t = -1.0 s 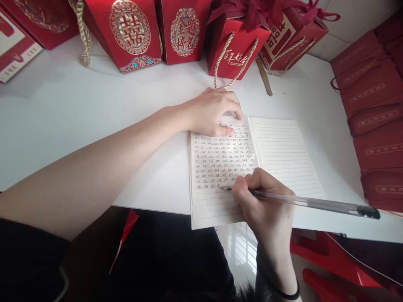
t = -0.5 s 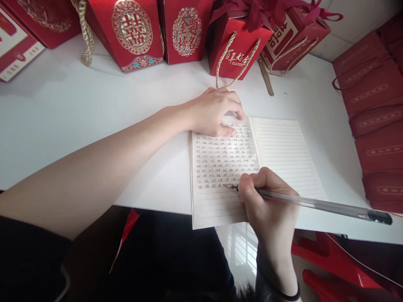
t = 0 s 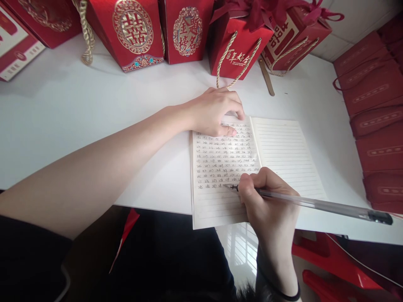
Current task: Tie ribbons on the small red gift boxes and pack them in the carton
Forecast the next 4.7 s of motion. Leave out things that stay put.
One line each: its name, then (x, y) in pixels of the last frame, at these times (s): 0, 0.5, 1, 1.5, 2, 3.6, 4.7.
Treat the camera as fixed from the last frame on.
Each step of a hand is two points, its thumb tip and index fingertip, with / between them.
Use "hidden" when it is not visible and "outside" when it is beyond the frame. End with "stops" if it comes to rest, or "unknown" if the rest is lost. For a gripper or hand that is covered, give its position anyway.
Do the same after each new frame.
clear pen with black cap: (307, 202) (307, 202) (307, 202) (307, 202) (306, 203) hidden (288, 76)

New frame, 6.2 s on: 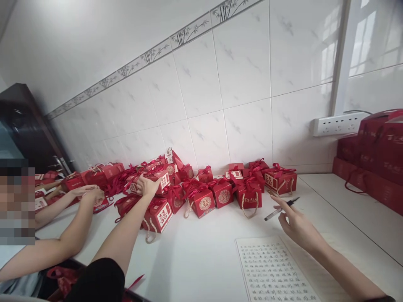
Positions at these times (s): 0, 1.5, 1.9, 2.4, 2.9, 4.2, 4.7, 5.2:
clear pen with black cap: (281, 209) (284, 204) (283, 218) (298, 214) hidden (288, 212) stops
small red gift box with ribbon bow: (156, 180) (249, 221) (250, 219) (250, 226) (250, 228) stops
left hand: (161, 178)/(144, 174) (236, 204)/(232, 199) (242, 212)/(239, 200) (238, 206)/(239, 203) (236, 205)/(238, 201) (237, 204)/(237, 212) (237, 206)/(237, 214) (239, 206)/(232, 216)
right hand: (281, 213)/(270, 197) (274, 199)/(282, 209) (266, 206)/(269, 207) (281, 199)/(281, 205) (288, 215)/(283, 207) (265, 210)/(277, 224) (266, 210)/(281, 224) (262, 209)/(270, 222)

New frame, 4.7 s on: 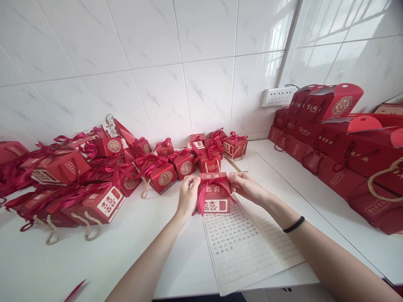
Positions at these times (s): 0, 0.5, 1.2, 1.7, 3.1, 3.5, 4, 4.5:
left hand: (198, 177)/(199, 185) (201, 177)/(194, 188) (199, 179)/(193, 192) (209, 182)/(212, 182) (210, 184)/(212, 186) (211, 186)/(213, 187) (211, 186)/(213, 187) (215, 189)/(214, 189)
right hand: (226, 176)/(237, 185) (222, 176)/(228, 186) (204, 215)/(199, 207) (209, 211)/(201, 211) (208, 215)/(200, 216) (210, 217)/(200, 218) (209, 216)/(199, 218) (222, 222)/(206, 220)

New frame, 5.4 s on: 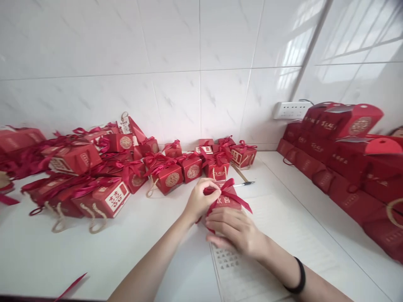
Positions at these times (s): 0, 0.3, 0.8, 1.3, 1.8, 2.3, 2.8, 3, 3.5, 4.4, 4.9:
small red gift box with ribbon bow: (224, 200) (222, 205) (221, 205) (221, 201) (218, 191) (219, 192) (220, 191) (220, 191) (219, 192) (224, 191) (223, 191)
left hand: (218, 191)/(219, 192) (209, 180)/(208, 179) (209, 180)/(204, 192) (204, 179)/(199, 192) (202, 180)/(197, 192) (202, 182)/(197, 195) (202, 183)/(198, 195) (202, 183)/(199, 195) (203, 183)/(198, 195) (204, 185)/(203, 191) (219, 199)/(208, 169)
right hand: (215, 236)/(208, 226) (241, 178)/(240, 190) (229, 179)/(238, 193) (232, 180)/(232, 190) (232, 183)/(237, 192) (232, 184)/(239, 193) (234, 183)/(239, 192) (234, 183)/(237, 192) (232, 185)/(239, 195) (224, 209)/(235, 172) (246, 183)/(240, 168)

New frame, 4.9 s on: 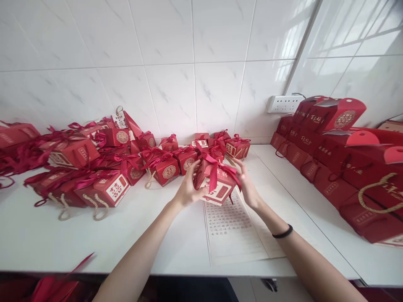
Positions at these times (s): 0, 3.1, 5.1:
clear pen with black cap: hidden (240, 174) (228, 186)
small red gift box with ribbon bow: (215, 181) (148, 213) (175, 168)
left hand: (211, 187)/(202, 162) (148, 237)/(131, 212) (132, 170)/(131, 157)
right hand: (236, 173)/(232, 160) (235, 176)/(237, 179) (223, 187)/(218, 185)

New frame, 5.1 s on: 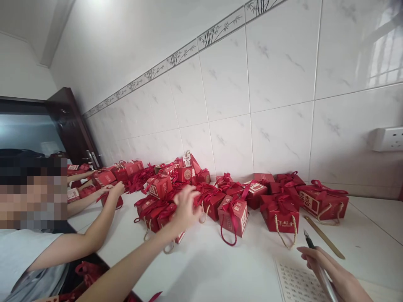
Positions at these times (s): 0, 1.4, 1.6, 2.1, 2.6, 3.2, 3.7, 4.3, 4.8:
clear pen with black cap: (320, 267) (275, 247) (275, 244) (288, 260) outside outside outside outside outside
triangular red gift box with white card: (191, 163) (198, 158) (201, 146) (241, 297) outside hidden hidden hidden hidden
left hand: (197, 207)/(197, 194) (203, 159)/(194, 155) (203, 152)/(194, 146) (214, 279)/(212, 259) (214, 296)/(210, 262) outside outside/(272, 295) outside outside
right hand: (310, 263)/(298, 255) (262, 262)/(263, 248) (266, 266)/(263, 251) (276, 252)/(272, 248) outside outside/(280, 297) (291, 298)/(277, 275) outside outside

